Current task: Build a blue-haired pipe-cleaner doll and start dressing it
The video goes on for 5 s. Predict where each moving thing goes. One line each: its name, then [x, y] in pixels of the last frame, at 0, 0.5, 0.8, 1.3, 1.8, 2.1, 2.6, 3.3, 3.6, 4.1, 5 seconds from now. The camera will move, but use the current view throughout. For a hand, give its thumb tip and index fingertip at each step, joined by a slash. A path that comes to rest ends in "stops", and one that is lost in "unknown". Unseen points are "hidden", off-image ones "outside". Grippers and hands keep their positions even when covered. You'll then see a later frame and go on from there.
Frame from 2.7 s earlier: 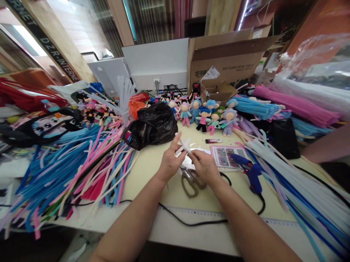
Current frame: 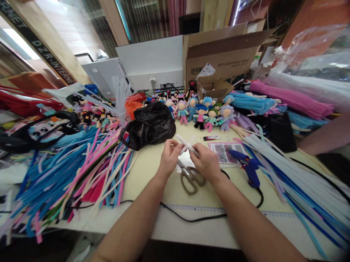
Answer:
white pipe-cleaner cross-shaped doll frame: [188, 146] [184, 149] [183, 150] [185, 145] [183, 147] [181, 147] [181, 147] [181, 149] [183, 151] [185, 154] [185, 144]
left hand: [181, 145]/[181, 144] [183, 148]/[182, 153] [183, 149]/[182, 155] [176, 141]/[179, 144] [185, 150]/[182, 148] [185, 153]/[186, 149] [184, 151]/[183, 151] [186, 152]/[185, 150] [188, 155]/[186, 152] [188, 157]/[187, 154] [175, 139]/[178, 142]
right hand: [191, 151]/[191, 152] [187, 153]/[188, 156] [187, 155]/[188, 158] [186, 150]/[185, 154] [186, 152]/[185, 158] [186, 153]/[185, 161] [185, 153]/[184, 161] [188, 152]/[187, 155] [188, 154]/[187, 157] [189, 155]/[191, 160] [190, 150]/[192, 150]

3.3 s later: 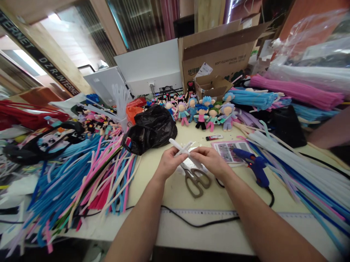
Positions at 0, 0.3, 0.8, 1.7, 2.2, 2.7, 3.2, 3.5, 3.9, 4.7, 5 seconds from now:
left hand: [188, 154]/[187, 152] [190, 157]/[189, 154] [191, 159]/[190, 156] [177, 142]/[180, 145] [188, 153]/[188, 151] [187, 152]/[187, 150] [188, 152]/[188, 150] [186, 151]/[187, 151] [188, 153]/[188, 152] [182, 146]/[186, 148] [187, 151]/[190, 150]
right hand: [190, 154]/[190, 157] [191, 156]/[190, 159] [192, 157]/[194, 162] [192, 152]/[195, 152] [186, 157]/[188, 157] [188, 158]/[187, 158] [190, 158]/[188, 159] [188, 154]/[187, 159] stops

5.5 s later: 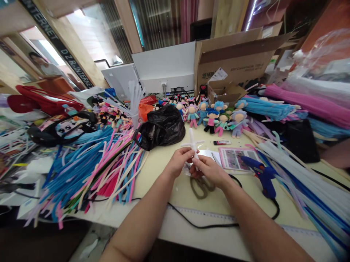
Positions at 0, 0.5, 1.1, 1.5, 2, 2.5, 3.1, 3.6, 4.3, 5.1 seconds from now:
white pipe-cleaner cross-shaped doll frame: [194, 146] [192, 147] [184, 140] [203, 152] [191, 144] [192, 147] [192, 146] [197, 147] [180, 139] [178, 139]
left hand: [196, 151]/[199, 152] [194, 149]/[196, 148] [185, 143]/[188, 143] [205, 157]/[203, 160] [193, 147]/[196, 147] [195, 149]/[196, 149] [195, 148]/[195, 148] [200, 153]/[198, 148] [184, 143]/[182, 141] [181, 146]/[179, 143]
right hand: [191, 158]/[192, 165] [196, 155]/[191, 153] [220, 143]/[221, 137] [206, 150]/[204, 152] [208, 146]/[206, 149] [194, 157]/[194, 160] [216, 144]/[216, 149] [201, 152]/[200, 153] [196, 159]/[193, 159] unknown

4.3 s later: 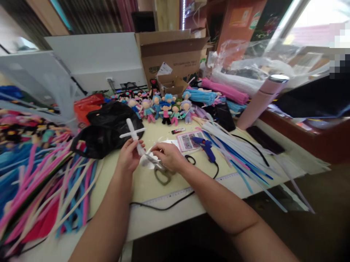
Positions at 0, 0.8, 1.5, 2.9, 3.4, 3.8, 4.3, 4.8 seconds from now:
white pipe-cleaner cross-shaped doll frame: [134, 137] [132, 138] [136, 136] [143, 139] [143, 138] [139, 142] stops
single long white pipe cleaner: hidden hidden hidden [243, 141] [223, 154] [206, 164] [185, 178] [176, 173]
left hand: [139, 140]/[137, 138] [137, 144]/[134, 141] [138, 140]/[138, 139] [146, 143]/[144, 141] [146, 144]/[145, 139] [143, 142]/[143, 141] [140, 140]/[144, 142] [144, 142]/[147, 140]
right hand: [153, 152]/[150, 153] [287, 228]/[262, 213] [230, 136]/[229, 136] [237, 134]/[242, 140] unknown

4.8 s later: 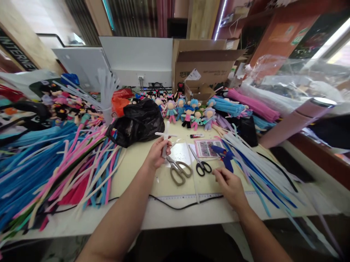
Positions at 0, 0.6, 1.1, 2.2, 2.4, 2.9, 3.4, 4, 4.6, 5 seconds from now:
white pipe-cleaner cross-shaped doll frame: [166, 138] [165, 138] [163, 137] [152, 138] stops
doll with dark blue hair, pink top and black trousers: [188, 117] [188, 117] [188, 117] [188, 117] [186, 118] [170, 122] [181, 117] [186, 115] stops
lavender-haired doll: [209, 119] [209, 119] [209, 119] [209, 119] [209, 119] [209, 119] [209, 119] [209, 115] [212, 119] [222, 116]
left hand: [170, 140]/[170, 139] [169, 141]/[169, 137] [167, 140]/[167, 136] [156, 140]/[156, 137] stops
right hand: [214, 170]/[214, 176] [187, 155]/[186, 160] [186, 153]/[187, 151] [186, 120]/[189, 118] [188, 116]/[189, 116] [175, 120]/[174, 119] [185, 115]/[185, 115] [200, 105]/[198, 105] [215, 115]/[212, 111] [227, 111]/[226, 106]

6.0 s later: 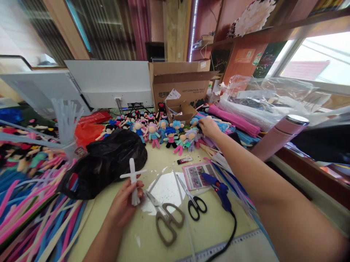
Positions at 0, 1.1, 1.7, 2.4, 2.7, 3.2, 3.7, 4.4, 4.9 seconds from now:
light-blue-haired undressed doll: [194, 122] [194, 122] [195, 123] [195, 124] [194, 124] [195, 120] [196, 118] [199, 115] [198, 115]
right hand: [199, 125]/[197, 124] [197, 124]/[196, 123] [198, 123]/[196, 117] [196, 126]/[195, 121] [197, 125]/[195, 120] [198, 119]/[195, 113] [198, 116]/[198, 112] [201, 114]/[201, 109] [201, 114]/[202, 107]

